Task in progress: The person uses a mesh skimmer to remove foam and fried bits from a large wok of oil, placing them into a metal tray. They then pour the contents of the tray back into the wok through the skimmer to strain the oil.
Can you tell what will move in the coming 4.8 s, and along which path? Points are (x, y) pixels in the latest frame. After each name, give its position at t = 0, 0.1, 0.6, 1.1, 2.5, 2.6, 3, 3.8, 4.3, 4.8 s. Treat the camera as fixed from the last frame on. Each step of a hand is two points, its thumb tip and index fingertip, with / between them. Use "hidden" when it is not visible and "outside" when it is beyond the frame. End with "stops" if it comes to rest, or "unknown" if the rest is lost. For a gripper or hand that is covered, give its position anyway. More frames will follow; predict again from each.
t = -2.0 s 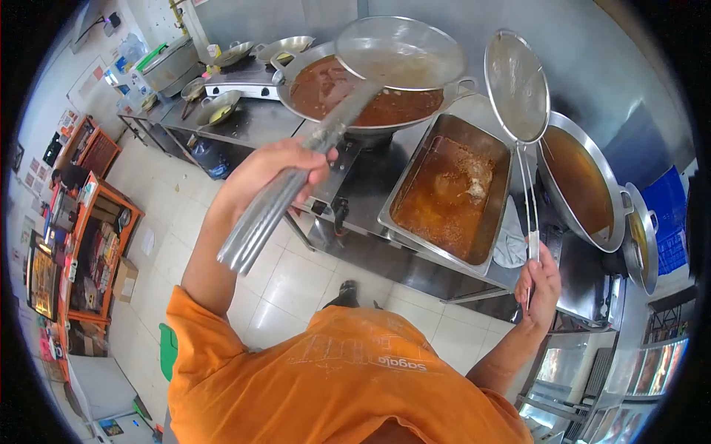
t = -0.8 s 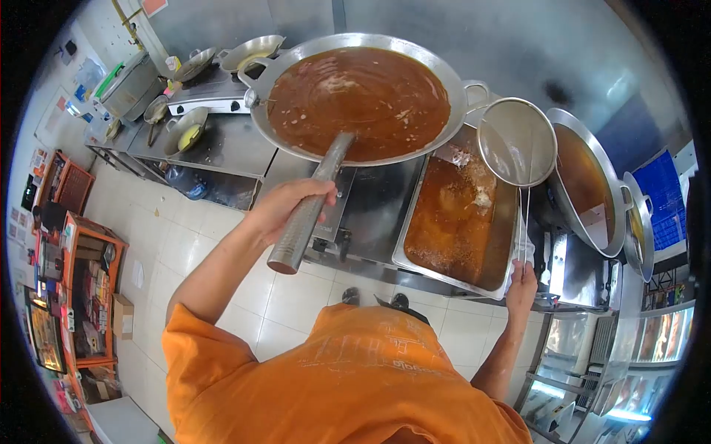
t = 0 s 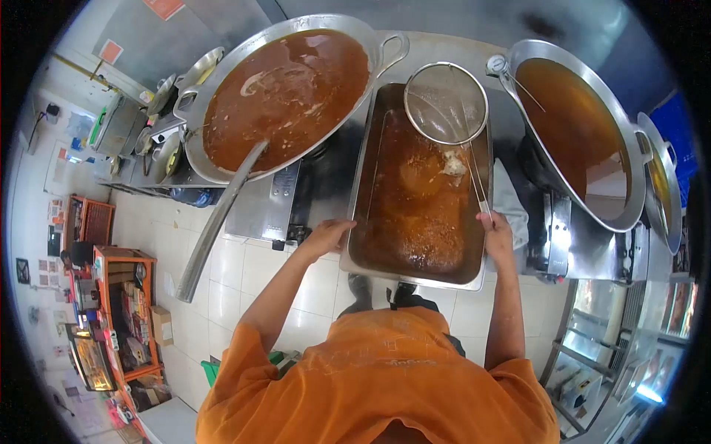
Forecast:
small mesh strainer with wire handle: (467, 144) (467, 139) (471, 147) (507, 215) (307, 17) (300, 20) (280, 51) (259, 81) stops
deep rectangular steel tray: (419, 186) (421, 185) (425, 208) (424, 316) (186, 183) (177, 163) (153, 152) (149, 143) stops
left hand: (352, 223)/(348, 230) (358, 216)/(355, 223) (356, 221)/(356, 222) (346, 326)/(343, 329) (42, 216)/(50, 216) (49, 183)/(53, 172) (46, 132)/(51, 135) (67, 98)/(77, 90) (69, 95)/(72, 96) (67, 93)/(74, 86)
right hand: (484, 214)/(482, 217) (486, 208)/(484, 210) (494, 221)/(490, 223) (526, 303)/(520, 297) (341, 78)/(322, 76) (316, 69)/(304, 70) (272, 74)/(269, 82) (256, 113)/(244, 115) (255, 122)/(240, 124) (254, 124)/(238, 123)

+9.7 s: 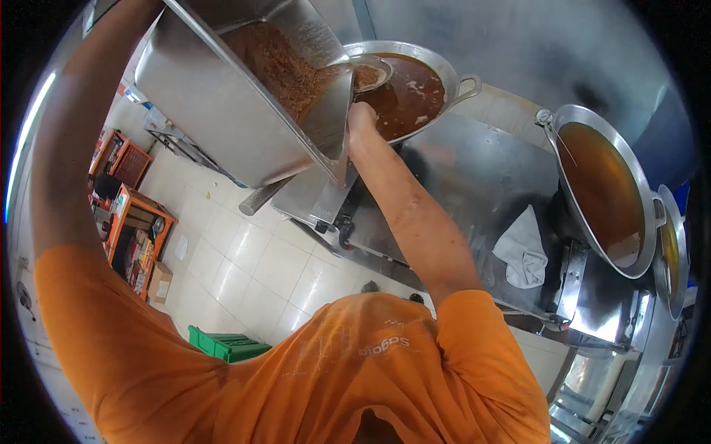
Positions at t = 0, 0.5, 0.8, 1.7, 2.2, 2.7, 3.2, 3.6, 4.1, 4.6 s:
small mesh strainer with wire handle: (363, 85) (370, 84) (371, 85) (370, 77) (361, 75) (358, 69) (360, 72) (359, 71) (357, 55) (349, 70)
deep rectangular steel tray: (252, 84) (248, 92) (247, 97) (246, 110) (241, 115) (238, 116) (243, 113) stops
left hand: outside (199, 14)/(198, 19) (192, 28)/(192, 34) (184, 51)/(185, 55) (180, 54)/(181, 59) (178, 55)/(178, 62) (184, 56)/(184, 63) stops
right hand: (350, 106)/(332, 101) (355, 103)/(342, 102) (358, 101)/(349, 103) (363, 92)/(353, 97) (354, 90)/(347, 92) (354, 86)/(345, 86) (352, 78)/(344, 89) (354, 82)/(345, 84) (349, 76)/(341, 82) (344, 77)/(334, 84)

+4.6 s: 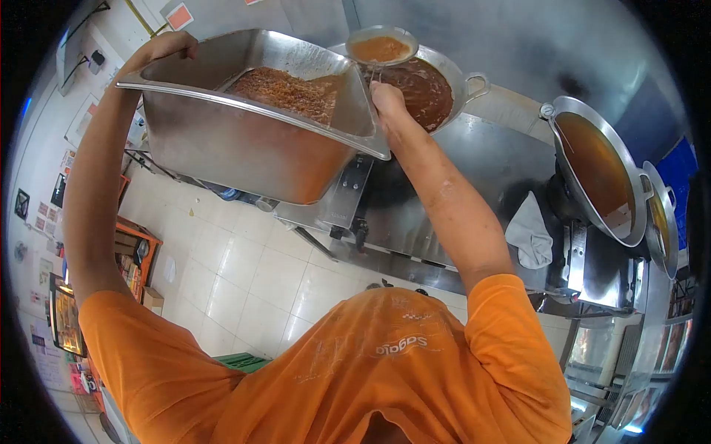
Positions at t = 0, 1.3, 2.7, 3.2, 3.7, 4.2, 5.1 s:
large mesh skimmer with thick steel handle: (267, 204) (267, 204) (267, 204) (267, 204) (267, 204) (267, 204) (311, 145)
small mesh strainer with wire handle: (378, 67) (397, 66) (519, 210) (503, 171) (516, 199) (517, 206) (540, 140)
deep rectangular steel tray: (258, 111) (304, 111) (470, 248) (469, 204) (471, 197) (471, 200) (466, 199)
left hand: (189, 49)/(189, 56) (220, 34)/(221, 41) (423, 240)/(417, 244) (421, 198)/(420, 201) (421, 203)/(411, 208) (414, 228)/(422, 246) (268, 163)/(305, 175)
right hand: (374, 74)/(360, 81) (435, 101)/(424, 89) (536, 264)/(534, 247) (539, 255)/(537, 236) (539, 262)/(536, 241) (541, 264)/(538, 246) (577, 231)/(573, 214)

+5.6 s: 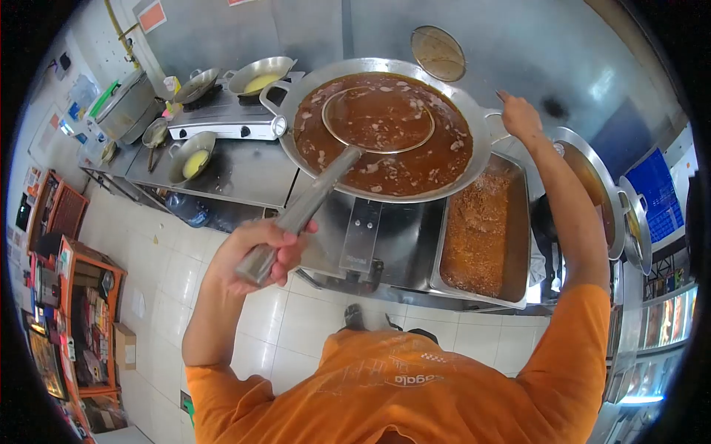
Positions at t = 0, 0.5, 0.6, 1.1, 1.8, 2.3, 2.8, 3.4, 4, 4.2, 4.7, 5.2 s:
large mesh skimmer with thick steel handle: (343, 163) (329, 149) (328, 143) (314, 124) (291, 118) (280, 115) (282, 120) (282, 119) (302, 101) (310, 114) (356, 127) (393, 163)
small mesh strainer with wire handle: (464, 79) (454, 94) (457, 100) (459, 131) (427, 172) (372, 170) (402, 154) (478, 128) (507, 120) (488, 161) (556, 171) (535, 213)
left hand: (289, 234)/(313, 228) (253, 235)/(288, 227) (252, 229)/(288, 222) (245, 189)/(286, 187) (213, 191)/(267, 180) (191, 203)/(251, 187) (192, 207)/(249, 193) (228, 179)/(276, 175) (251, 215)/(293, 198) (283, 203)/(313, 191) (374, 227)/(397, 217) (441, 274)/(448, 253)
right hand: (511, 108)/(504, 96) (492, 106)/(491, 103) (496, 112)/(494, 110) (492, 135)/(484, 134) (464, 172)/(453, 168) (444, 180)/(429, 174) (471, 184)/(456, 179) (522, 164)/(514, 156) (530, 179)/(531, 191) (517, 191)/(512, 192) (560, 235)/(564, 223) (545, 267)/(545, 252)

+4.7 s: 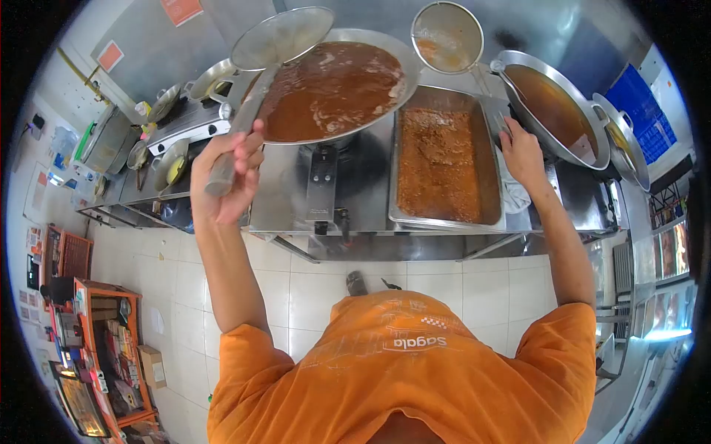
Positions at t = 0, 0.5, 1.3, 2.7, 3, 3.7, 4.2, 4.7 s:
large mesh skimmer with thick steel handle: (260, 87) (323, 102) (341, 91) (496, 218) (461, 194) hidden hidden hidden
small mesh strainer with wire handle: (474, 70) (489, 129) (498, 154) (484, 168) (457, 163) hidden hidden hidden
left hand: (237, 134)/(261, 125) (294, 153)/(315, 143) (336, 120)/(344, 115) (509, 282)/(501, 270) (488, 259)/(485, 253) (267, 323)/(267, 320) (205, 330)/(207, 330) (170, 339)/(173, 345)
right hand: (503, 133)/(506, 121) (516, 184)/(512, 169) (523, 201)/(519, 185) (511, 192)/(500, 194) (496, 177)/(494, 175) (220, 118)/(218, 112) (157, 185)/(159, 178) (128, 244)/(132, 241)

